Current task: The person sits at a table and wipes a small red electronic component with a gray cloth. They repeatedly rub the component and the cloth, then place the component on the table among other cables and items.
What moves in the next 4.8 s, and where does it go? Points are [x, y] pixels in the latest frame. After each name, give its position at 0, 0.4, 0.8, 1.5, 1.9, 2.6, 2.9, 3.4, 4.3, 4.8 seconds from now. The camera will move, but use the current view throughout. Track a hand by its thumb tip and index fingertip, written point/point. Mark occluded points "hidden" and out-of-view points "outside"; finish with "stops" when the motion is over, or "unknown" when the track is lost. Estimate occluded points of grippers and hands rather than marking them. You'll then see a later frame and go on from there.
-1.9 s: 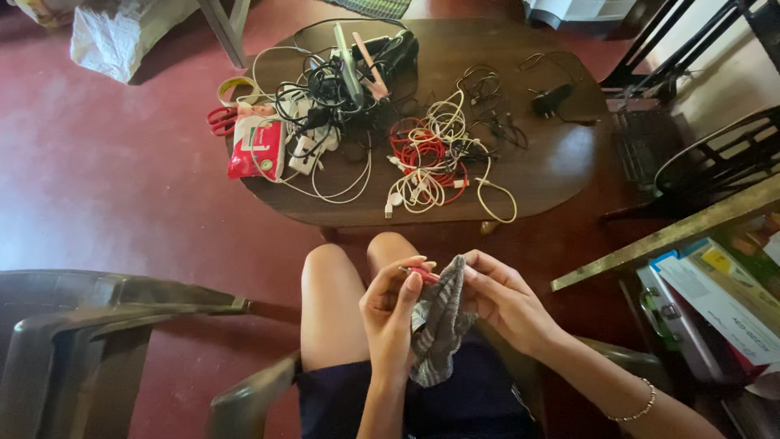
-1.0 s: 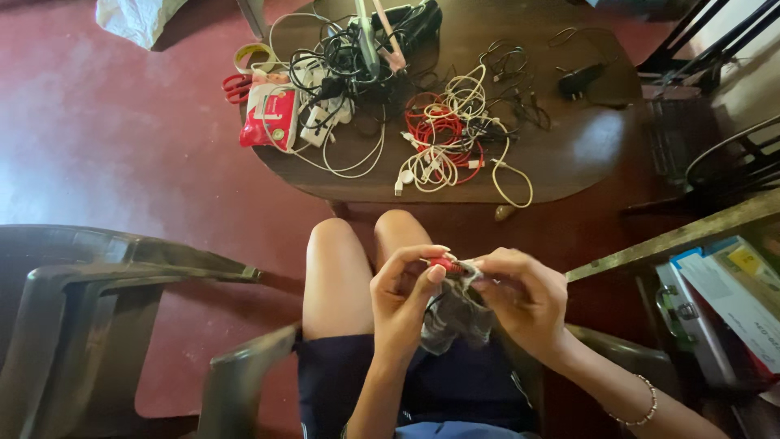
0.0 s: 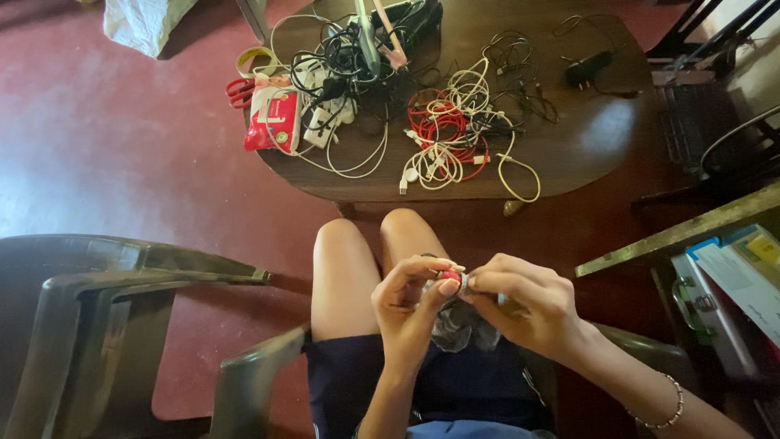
gray plaid cloth: [461, 322] [458, 324] [459, 324] [467, 331] [467, 332] [465, 331] [464, 320] [495, 249] [505, 239] [515, 245]
black cable with red plug: [448, 278] [451, 282] [453, 280] [452, 268] [450, 268] [451, 269] [443, 266] [452, 288] [429, 279] [435, 275]
left hand: [455, 281]/[449, 267] [458, 288]/[453, 274] [460, 287]/[453, 273] [457, 273]/[452, 261] [455, 271]/[451, 257] [458, 272]/[451, 261] [438, 260]/[437, 248] [447, 266]/[444, 253] [401, 251]/[408, 234] [416, 259]/[420, 244]
right hand: [463, 296]/[471, 281] [466, 297]/[474, 287] [466, 295]/[474, 288] [473, 285]/[470, 277] [474, 284]/[470, 277] [472, 287]/[469, 276] [496, 267]/[503, 268] [519, 240]/[535, 226] [524, 216]/[519, 196] [570, 193]/[559, 193]

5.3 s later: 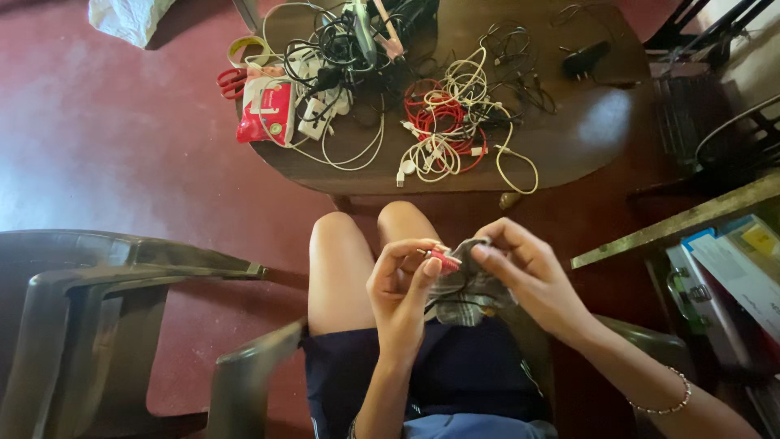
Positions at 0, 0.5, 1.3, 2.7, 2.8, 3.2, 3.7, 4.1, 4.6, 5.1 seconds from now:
gray plaid cloth: [469, 287] [462, 295] [461, 300] [464, 296] [465, 297] [463, 297] [462, 298] [466, 306] [469, 292] [466, 288]
left hand: [435, 261]/[431, 246] [437, 261]/[433, 244] [439, 267]/[431, 259] [449, 268]/[443, 257] [450, 269]/[445, 255] [432, 262]/[430, 247] [434, 267]/[428, 257] [441, 275]/[435, 265] [443, 274]/[440, 262] [446, 272]/[445, 266]
right hand: [479, 252]/[476, 250] [473, 266]/[459, 262] [463, 283]/[473, 263] [469, 269]/[472, 257] [474, 263]/[474, 255] [476, 253]/[467, 258] [476, 261]/[471, 262] [466, 293]/[475, 274] [481, 267]/[479, 260] [482, 280]/[486, 283]

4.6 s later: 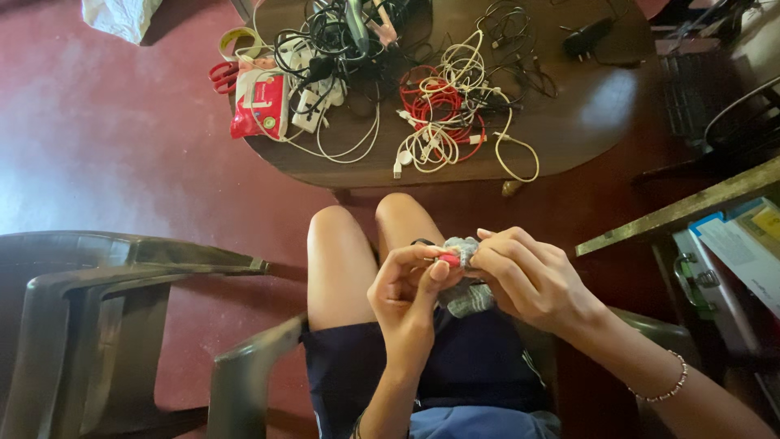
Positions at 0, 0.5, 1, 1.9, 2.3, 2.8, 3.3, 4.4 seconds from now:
left hand: [440, 265]/[437, 253] [443, 264]/[443, 257] [432, 258]/[429, 248] [436, 259]/[430, 246] [456, 265]/[445, 252] [457, 267]/[444, 254] [458, 268]/[443, 257] [426, 262]/[421, 251]
right hand: [479, 257]/[476, 250] [481, 270]/[485, 273] [470, 257]/[469, 255] [477, 252]/[462, 255] [479, 274]/[467, 268] [487, 271]/[471, 269] [479, 271]/[468, 264] [475, 252]/[461, 255]

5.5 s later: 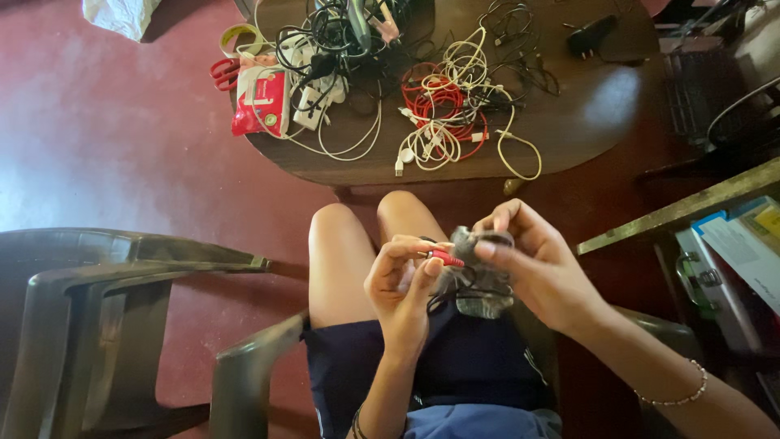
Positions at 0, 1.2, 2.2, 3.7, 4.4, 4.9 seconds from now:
gray plaid cloth: [480, 271] [474, 284] [449, 240] [464, 271] [469, 285] [446, 258]
black cable with red plug: [446, 261] [454, 266] [396, 279] [394, 273] [451, 249] [438, 238]
left hand: [437, 263]/[428, 252] [448, 264]/[442, 258] [462, 265]/[456, 245] [460, 249]/[457, 241] [468, 253]/[471, 227] [431, 239]/[435, 239]
right hand: [486, 248]/[500, 233] [484, 283]/[499, 292] [456, 277]/[443, 259] [471, 247]/[451, 252] [475, 241]/[455, 252] [452, 274]/[464, 253]

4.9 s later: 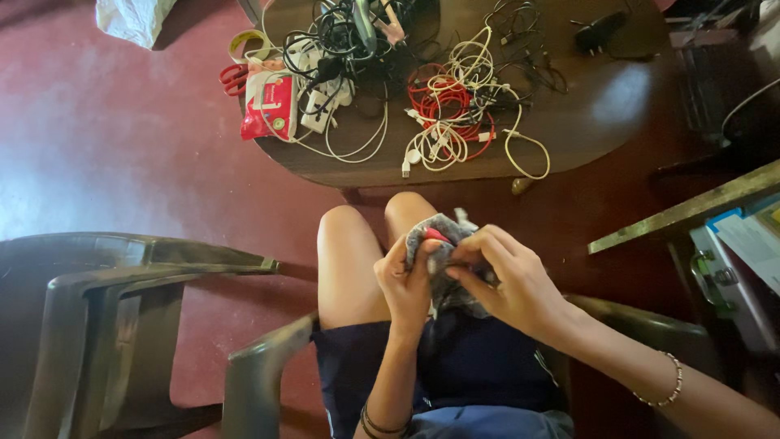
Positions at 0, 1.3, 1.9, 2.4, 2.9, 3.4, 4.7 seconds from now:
gray plaid cloth: [446, 259] [434, 248] [399, 245] [387, 258] [435, 244] [410, 253] [432, 253]
black cable with red plug: [438, 239] [487, 220] [412, 291] [444, 279] [464, 276] [450, 268] [457, 281]
left hand: [431, 240]/[435, 239] [461, 273]/[458, 259] [378, 249]/[382, 245] [354, 250]/[352, 242] [458, 257]/[463, 232] [397, 242]/[395, 233] [431, 272]/[430, 259]
right hand: [452, 274]/[462, 253] [479, 228]/[482, 226] [458, 278]/[437, 266] [483, 247]/[475, 243] [473, 267]/[457, 261] [463, 280]/[451, 263] [458, 274]/[452, 258]

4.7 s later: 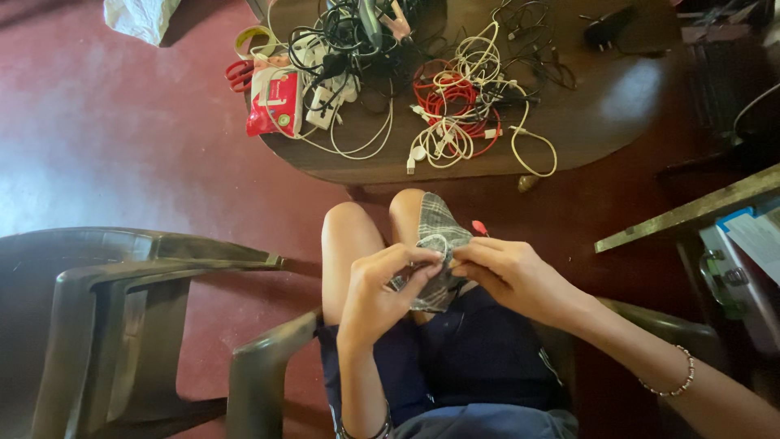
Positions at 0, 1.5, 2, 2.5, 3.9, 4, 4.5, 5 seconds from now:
gray plaid cloth: [436, 250] [404, 242] [440, 251] [441, 251] [441, 243] [446, 249] [449, 250] [412, 239]
black cable with red plug: [461, 278] [444, 281] [463, 271] [469, 263] [476, 273] [478, 277] [473, 280] [446, 279]
left hand: [434, 269]/[434, 255] [359, 233]/[368, 228] [443, 268]/[433, 254] [443, 265]/[434, 254] [460, 254]/[458, 239] [458, 257]/[455, 244] [461, 261]/[455, 245] [379, 237]/[396, 236]

